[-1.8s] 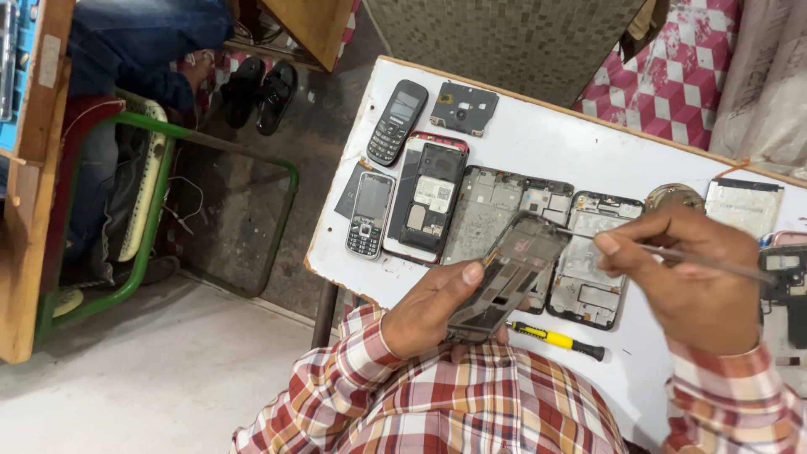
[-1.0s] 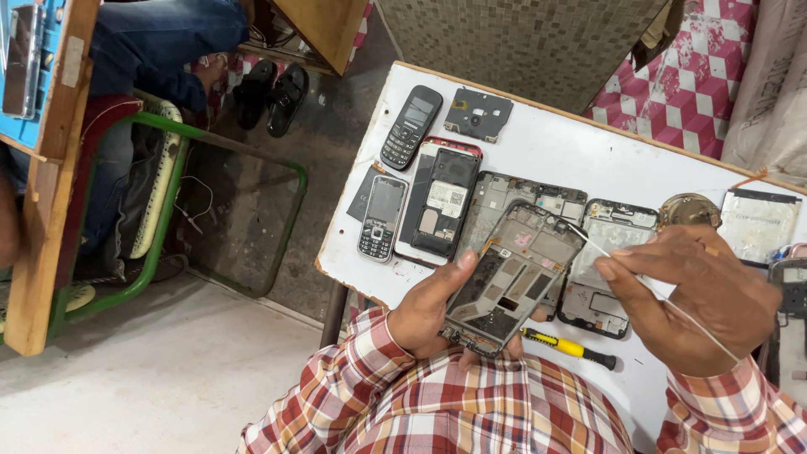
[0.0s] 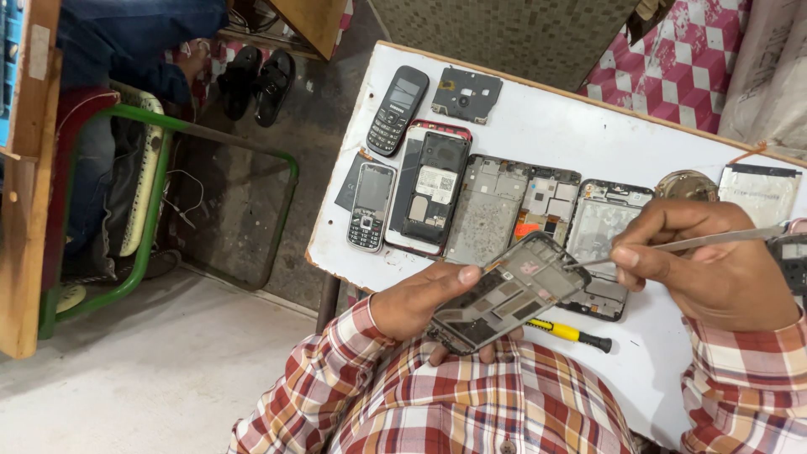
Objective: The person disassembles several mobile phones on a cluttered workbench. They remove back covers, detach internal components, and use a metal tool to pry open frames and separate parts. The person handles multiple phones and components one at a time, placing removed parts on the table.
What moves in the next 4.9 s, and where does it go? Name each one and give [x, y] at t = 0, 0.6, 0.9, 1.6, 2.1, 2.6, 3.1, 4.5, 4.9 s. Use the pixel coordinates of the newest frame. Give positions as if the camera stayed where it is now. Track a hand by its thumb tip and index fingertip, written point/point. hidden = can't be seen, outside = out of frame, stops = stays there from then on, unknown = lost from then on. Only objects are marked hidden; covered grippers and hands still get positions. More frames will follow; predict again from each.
grey smartphone inner frame: [508, 293] [503, 277] [506, 270] [507, 282] [507, 278] [508, 276] [508, 273] [502, 272] [498, 259]
thin flat metal pry tool: [694, 243] [716, 255] [677, 282] [694, 257] [682, 264] [638, 307] [631, 305] [702, 265] [745, 208]
left hand: [474, 263]/[513, 310] [457, 245]/[521, 277] [467, 244]/[520, 296] [471, 258]/[518, 304] [469, 257]/[515, 291] [476, 260]/[514, 304] [479, 263]/[512, 295] [448, 241]/[521, 259] [446, 233]/[516, 247]
right hand: [623, 255]/[624, 259] [644, 239]/[639, 238] [602, 251]/[606, 237] [619, 249]/[612, 239] [591, 254]/[596, 237] [566, 248]/[576, 241] [571, 248]/[578, 237] [622, 229]/[628, 220] [661, 180]/[680, 176]

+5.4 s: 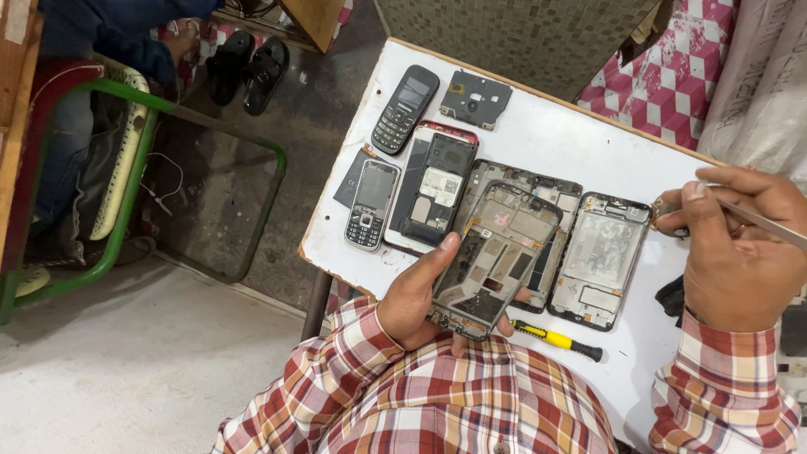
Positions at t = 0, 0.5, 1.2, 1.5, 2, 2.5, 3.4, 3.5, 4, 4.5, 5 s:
grey smartphone inner frame: [496, 260] [492, 257] [505, 266] [511, 274] [511, 279] [488, 254] [503, 261] stops
thin flat metal pry tool: [750, 217] [763, 213] [658, 293] [657, 294] [654, 294] [657, 277] [622, 279] [628, 280] [629, 283] [633, 281] [626, 281]
tiny square phone component: [642, 177] [620, 165] stops
left hand: [448, 230]/[514, 246] [446, 230]/[510, 243] [461, 243]/[520, 263] [471, 253]/[522, 274] [472, 255]/[522, 284] [441, 234]/[506, 239] [450, 232]/[516, 243] [452, 232]/[520, 251] [454, 234]/[522, 247] [458, 234]/[524, 241] [467, 252]/[526, 243]
right hand: [695, 181]/[707, 170] [710, 192]/[724, 190] [605, 252]/[608, 232] [589, 251]/[599, 242] [584, 258]/[594, 248] [595, 247]/[607, 233] [563, 247]/[573, 224] [565, 247]/[572, 226] [566, 246]/[570, 230] stops

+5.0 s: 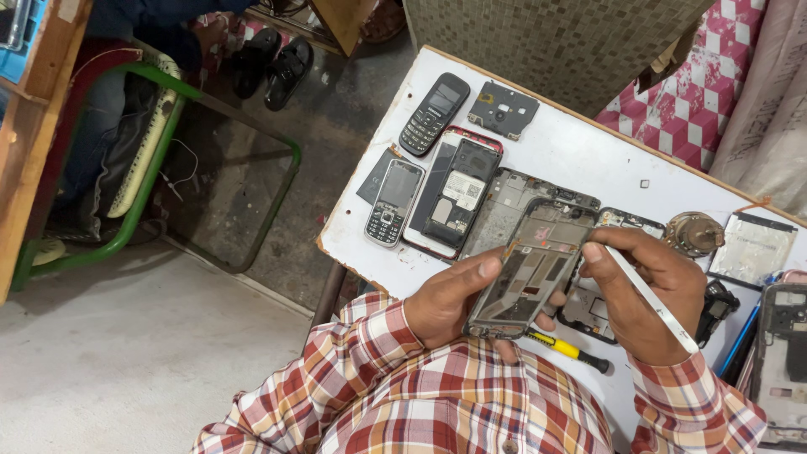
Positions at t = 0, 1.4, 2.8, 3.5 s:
grey smartphone inner frame: [531, 267] [558, 283] [521, 255] [544, 275]
thin flat metal pry tool: [648, 295] [636, 305] [673, 334] [621, 297]
left hand: [493, 254]/[549, 251] [540, 330]/[558, 266] [480, 234]/[540, 248] [506, 253]/[546, 290]
right hand: [590, 251]/[591, 238] [574, 259]/[582, 241] [626, 269]/[599, 255] [581, 277]/[585, 269]

